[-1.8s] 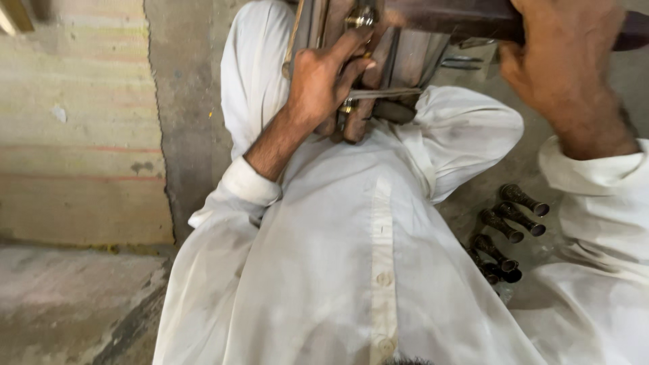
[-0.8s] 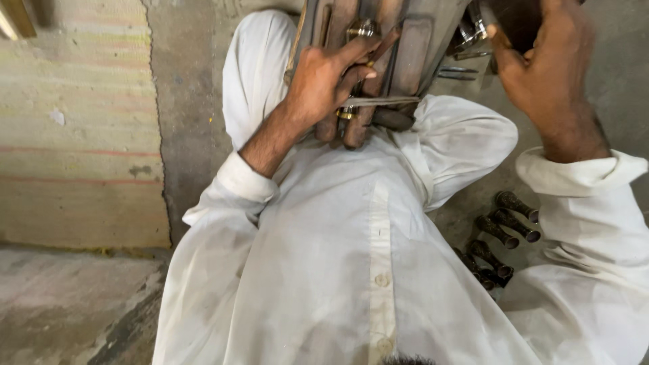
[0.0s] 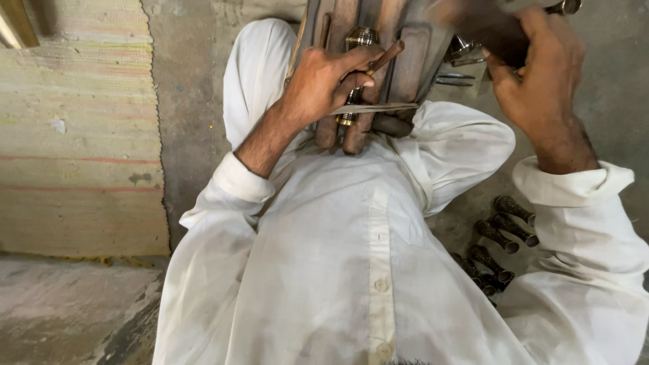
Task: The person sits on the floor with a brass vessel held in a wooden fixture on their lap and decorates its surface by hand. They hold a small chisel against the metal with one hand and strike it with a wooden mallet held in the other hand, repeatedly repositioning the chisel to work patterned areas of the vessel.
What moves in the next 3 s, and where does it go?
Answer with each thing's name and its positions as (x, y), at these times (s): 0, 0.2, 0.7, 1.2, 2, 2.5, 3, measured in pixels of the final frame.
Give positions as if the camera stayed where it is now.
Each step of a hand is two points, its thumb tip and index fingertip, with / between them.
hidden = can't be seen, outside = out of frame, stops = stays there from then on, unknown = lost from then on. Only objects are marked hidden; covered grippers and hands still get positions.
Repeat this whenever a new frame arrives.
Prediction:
small wooden-handled chisel: (380, 63) (381, 64) (372, 55) (377, 57) (373, 51) (380, 60) (379, 59)
dark wooden mallet stick: (499, 34) (495, 43) (486, 18) (494, 24) (497, 7) (502, 9) (498, 13)
left hand: (372, 82)/(380, 51) (370, 82)/(380, 49) (368, 77)/(369, 40) (372, 79)/(376, 43) (375, 75)/(373, 42) (374, 75)/(375, 46) (375, 78)/(380, 47)
right hand: (506, 60)/(513, 41) (511, 67)/(510, 46) (495, 36)/(498, 8) (501, 34)/(499, 14) (522, 22)/(525, 1) (535, 38)/(540, 14) (534, 30)/(529, 2)

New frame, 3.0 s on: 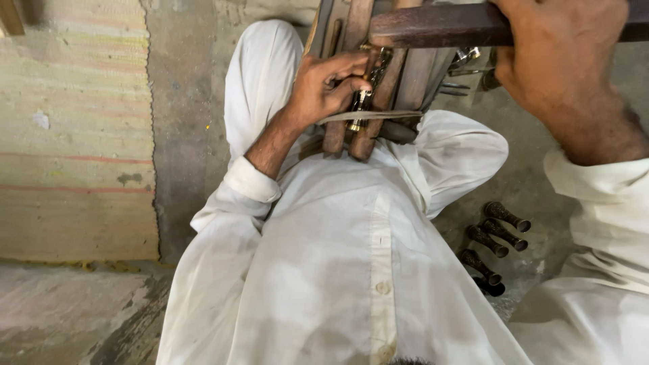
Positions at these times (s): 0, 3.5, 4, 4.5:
small wooden-handled chisel: (371, 63) (341, 52) (328, 54) (346, 60)
dark wooden mallet stick: (487, 24) hidden hidden (445, 14)
left hand: (366, 81)/(372, 52) (355, 69)/(341, 47) (347, 69)/(330, 51) (361, 77)/(346, 56)

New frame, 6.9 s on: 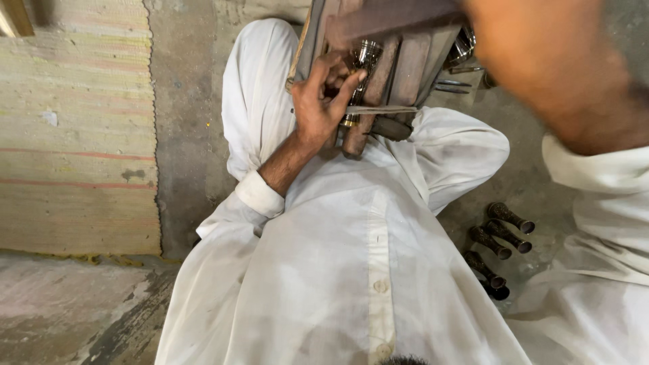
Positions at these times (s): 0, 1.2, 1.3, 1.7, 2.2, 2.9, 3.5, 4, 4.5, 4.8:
small wooden-handled chisel: (347, 61) (378, 34) (386, 43) (391, 57) (395, 62) (394, 66) (391, 70) (393, 64) (391, 68) (369, 18)
dark wooden mallet stick: (431, 12) (420, 135) (425, 132) (439, 107) (448, 102) (470, 112) (455, 110) (447, 107) (453, 108) (460, 105)
left hand: (356, 73)/(340, 57) (369, 55)/(383, 21) (372, 60)/(389, 29) (373, 74)/(392, 51) (377, 75)/(393, 51) (378, 79)/(393, 58) (374, 81)/(394, 62) (375, 79)/(395, 56) (374, 80)/(390, 61) (369, 44)/(373, 3)
right hand: (485, 30)/outside (397, 115)/(397, 108) (404, 118)/(405, 106) (413, 115)/(439, 99) (439, 116)/(463, 95) (446, 119)/(474, 106) (444, 129)/(470, 113) (437, 128)/(460, 109) (443, 128)/(466, 112) (428, 129)/(447, 112)

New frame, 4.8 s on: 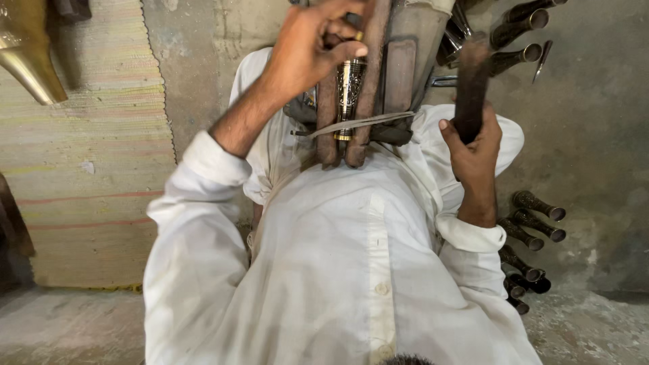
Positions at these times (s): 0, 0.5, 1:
small wooden-handled chisel: (363, 25) (340, 46) (376, 45)
dark wooden mallet stick: (471, 93) (447, 66) (463, 44)
left hand: (367, 50)/(365, 10) (355, 63)/(341, 37) (371, 65)/(375, 33)
right hand: (440, 122)/(458, 102) (427, 105)/(436, 80) (446, 64)/(465, 42)

